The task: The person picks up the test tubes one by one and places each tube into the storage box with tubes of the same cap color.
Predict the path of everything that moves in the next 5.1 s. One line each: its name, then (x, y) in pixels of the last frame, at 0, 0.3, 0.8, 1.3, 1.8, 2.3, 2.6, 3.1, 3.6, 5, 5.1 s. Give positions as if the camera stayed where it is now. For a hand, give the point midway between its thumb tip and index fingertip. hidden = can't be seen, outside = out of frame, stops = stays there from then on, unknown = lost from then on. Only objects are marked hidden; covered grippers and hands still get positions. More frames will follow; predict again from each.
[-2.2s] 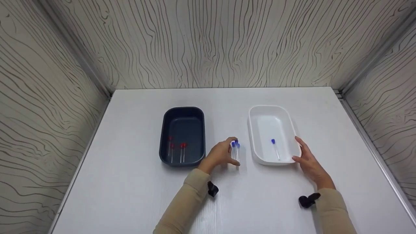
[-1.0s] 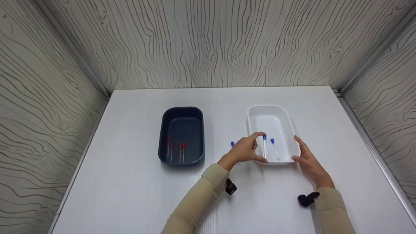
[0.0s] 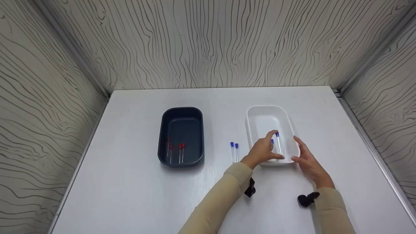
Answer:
left hand: (286, 150) (285, 150) (280, 155) (280, 154) (285, 154) (281, 151) (275, 155) (264, 156) (250, 157) (238, 159) (238, 160)

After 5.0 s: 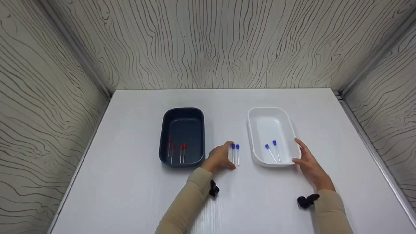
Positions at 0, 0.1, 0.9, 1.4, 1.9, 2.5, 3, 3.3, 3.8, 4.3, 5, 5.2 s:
blue-capped test tube: (233, 155) (233, 155) (234, 152) (239, 149) (244, 147) (260, 150) (268, 149) (273, 147) (280, 147) (276, 147) (275, 151) (274, 151)
left hand: (239, 160) (238, 161) (240, 158) (244, 156) (249, 153) (265, 156) (274, 155) (279, 153) (285, 154) (281, 153) (279, 158) (278, 158)

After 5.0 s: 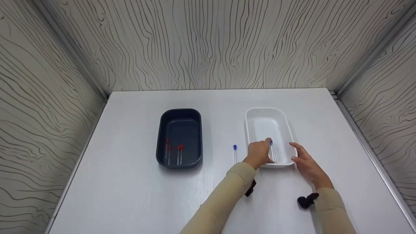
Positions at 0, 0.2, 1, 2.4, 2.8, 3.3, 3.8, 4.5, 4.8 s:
left hand: (277, 158) (276, 158) (277, 157) (261, 151) (253, 154) (245, 159) (242, 161) stops

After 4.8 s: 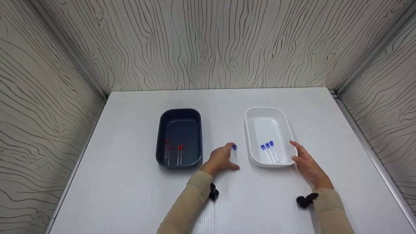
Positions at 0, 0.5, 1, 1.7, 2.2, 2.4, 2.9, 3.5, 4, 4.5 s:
blue-capped test tube: (236, 155) (237, 154) (241, 151) (249, 147) (258, 145) (264, 147) (271, 146) (274, 147) (273, 150) (273, 151)
left hand: (241, 162) (243, 160) (247, 156) (256, 153) (265, 152) (269, 153) (277, 152) (279, 153) (278, 156) (277, 157)

